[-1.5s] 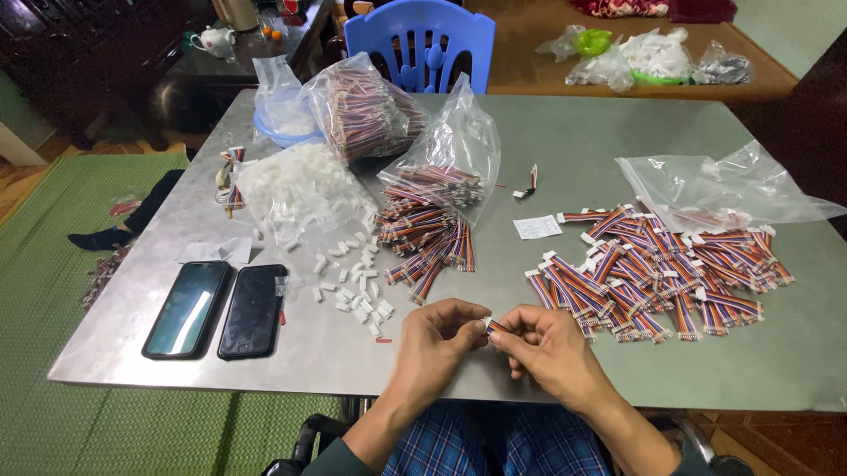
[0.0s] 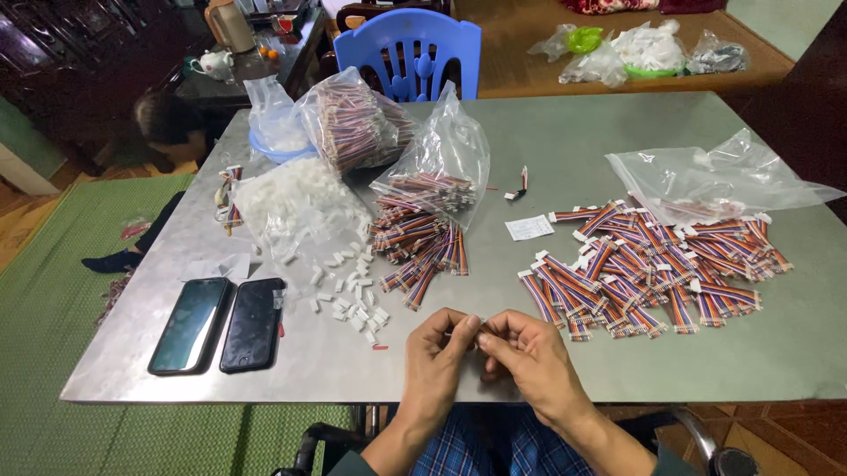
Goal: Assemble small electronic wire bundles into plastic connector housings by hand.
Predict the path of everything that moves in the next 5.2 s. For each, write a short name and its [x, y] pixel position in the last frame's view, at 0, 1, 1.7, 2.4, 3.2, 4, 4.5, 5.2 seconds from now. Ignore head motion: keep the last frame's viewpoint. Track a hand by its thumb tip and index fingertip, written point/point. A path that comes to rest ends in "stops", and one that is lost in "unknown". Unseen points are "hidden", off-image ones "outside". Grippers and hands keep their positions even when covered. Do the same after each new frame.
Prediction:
multicolored ribbon wire bundle: [487, 332] [513, 333] hidden hidden hidden hidden hidden hidden
multicolored ribbon wire bundle: hidden hidden [481, 308] [499, 335] [477, 342] [497, 323] [492, 327] [493, 330]
small white connector housing: hidden hidden [401, 325] [401, 325] [401, 325] [442, 321] [469, 319] [472, 321]
left hand: [474, 319]/[477, 337] [399, 279]/[400, 284] [477, 335]/[463, 317] [498, 361]/[481, 327] [473, 328]/[468, 338] [431, 323]/[436, 316] [466, 317]/[470, 310] [470, 320]/[474, 312]
right hand: [479, 337]/[479, 344] [498, 314]/[494, 322] [473, 335]/[475, 336] [495, 322]/[501, 328] [478, 345]/[480, 352] [489, 323]/[490, 330] [488, 328]/[482, 333] [490, 329]/[484, 341]

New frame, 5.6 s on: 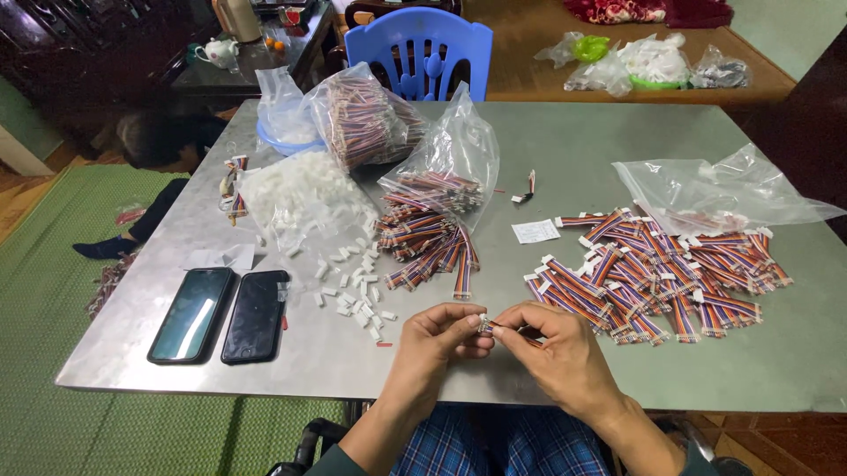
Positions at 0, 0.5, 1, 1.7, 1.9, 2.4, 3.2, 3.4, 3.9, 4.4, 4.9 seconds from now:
left hand: [480, 318]/[485, 312] [486, 324]/[492, 319] [485, 330]/[492, 322] [483, 338]/[493, 328] [482, 334]/[489, 323] [473, 326]/[483, 317] [489, 327]/[485, 333] [486, 321]/[482, 330] [492, 326]/[489, 330] [490, 323]/[487, 336] [487, 320]/[482, 332]
right hand: [498, 330]/[494, 340] [502, 333]/[507, 350] [505, 338]/[510, 355] [501, 342]/[510, 358] [494, 338]/[502, 352] [495, 340]/[502, 351] [486, 344]/[490, 353] [486, 340]/[482, 347] [490, 340]/[493, 350] [494, 335]/[490, 345] [491, 340]/[489, 344]

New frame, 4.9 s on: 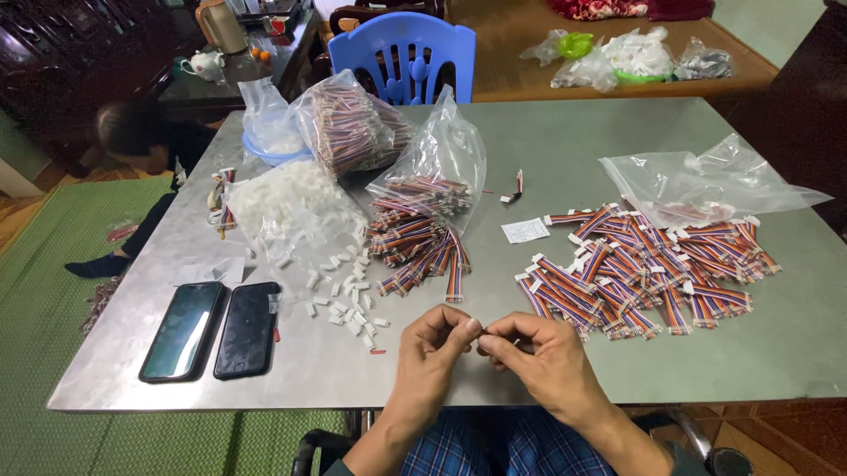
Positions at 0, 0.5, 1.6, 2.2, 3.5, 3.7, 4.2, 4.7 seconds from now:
multicolored ribbon wire bundle: [483, 337] [513, 311] [487, 327] [488, 329] [491, 336] stops
small white connector housing: hidden [511, 357] [469, 321] [474, 322] [477, 333] stops
left hand: [477, 322]/[473, 335] [505, 350]/[496, 340] [463, 318]/[474, 307] [470, 320]/[480, 310] [470, 339]/[483, 323] stops
right hand: [482, 342]/[481, 346] [512, 312]/[511, 319] [488, 330]/[482, 334] [485, 332]/[481, 338] [487, 342]/[489, 349] [486, 341]/[484, 354] [489, 339]/[493, 349] [485, 343]/[492, 350]

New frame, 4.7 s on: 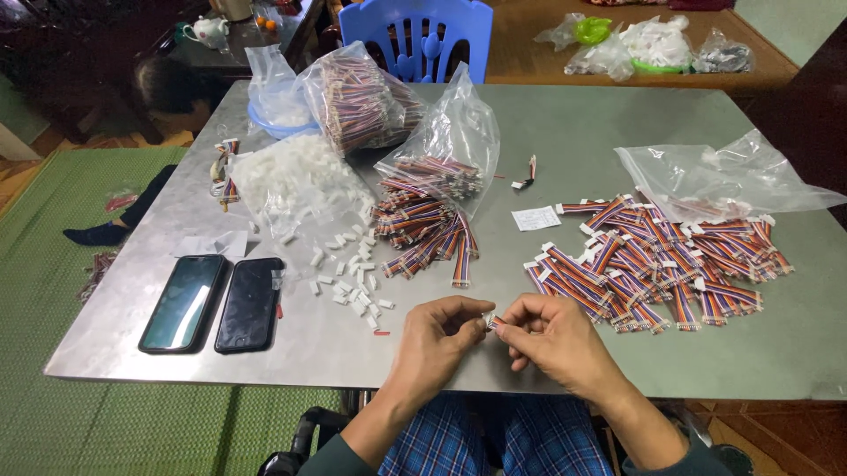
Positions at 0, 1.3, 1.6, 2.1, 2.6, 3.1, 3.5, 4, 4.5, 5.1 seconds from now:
multicolored ribbon wire bundle: [502, 324] [500, 319] [500, 318] [499, 320] [512, 343] [511, 340] [506, 333] [507, 332] [507, 332] [514, 349]

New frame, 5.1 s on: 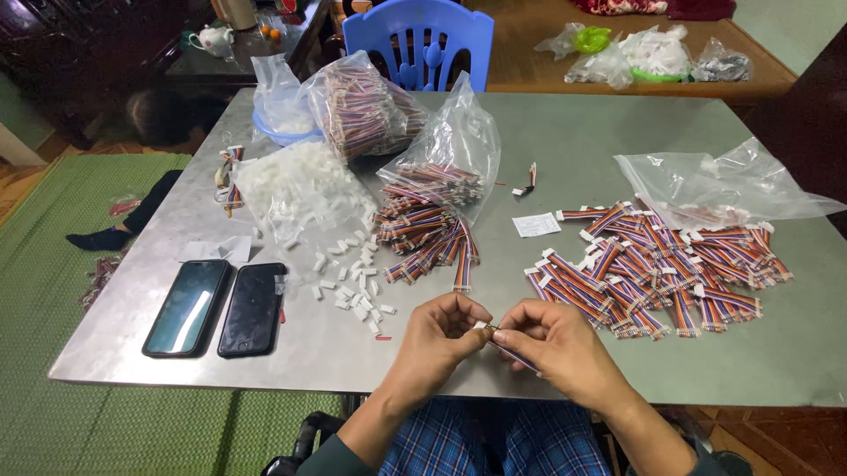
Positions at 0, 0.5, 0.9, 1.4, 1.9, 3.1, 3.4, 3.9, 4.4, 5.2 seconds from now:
multicolored ribbon wire bundle: [513, 353] [509, 340] [516, 354] [499, 326] stops
left hand: [489, 329]/[486, 321] [498, 339]/[494, 326] [491, 330]/[488, 319] [482, 322]/[486, 311] [483, 323]/[487, 313] [485, 318]/[487, 311] [483, 308]/[486, 322] [485, 311]/[488, 323] [486, 309]/[485, 328] [482, 304]/[480, 327]

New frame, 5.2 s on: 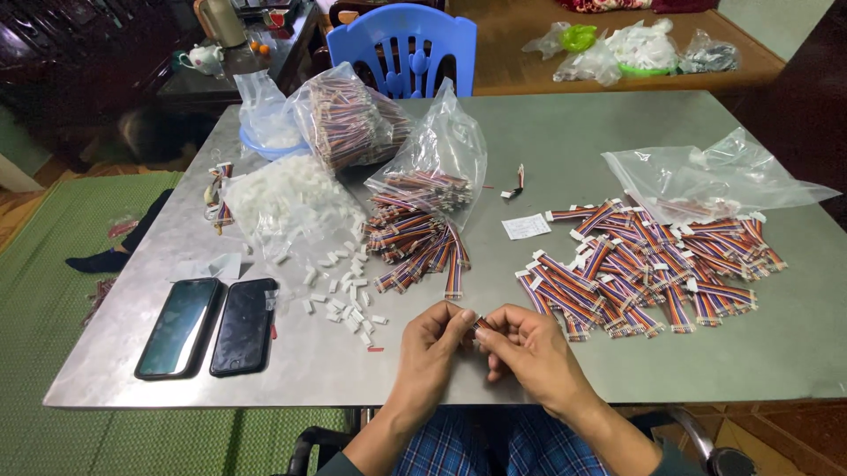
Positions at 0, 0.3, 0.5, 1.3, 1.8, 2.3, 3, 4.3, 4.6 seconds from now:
multicolored ribbon wire bundle: [487, 328] [486, 328] [486, 328] [524, 329] [520, 321] [497, 331] hidden hidden hidden
multicolored ribbon wire bundle: [454, 275] [454, 275] [454, 275] [458, 265] [453, 282] [486, 312] [484, 301] [490, 361] [487, 360]
small white connector housing: hidden hidden hidden [506, 300] [504, 304] [479, 314] hidden hidden hidden
left hand: [470, 312]/[470, 336] [471, 312]/[473, 331] [474, 314]/[474, 333] [460, 299]/[457, 302] [432, 298]/[444, 292] [477, 316]/[479, 332] [479, 332]/[460, 330] [482, 331]/[483, 336] [481, 331]/[481, 339]
right hand: [476, 332]/[480, 343] [476, 334]/[482, 344] [477, 331]/[479, 342] [511, 312]/[504, 316] [512, 316]/[507, 321] [488, 335]/[484, 333] [479, 331]/[477, 332] [477, 347]/[493, 364] [474, 345]/[487, 368]

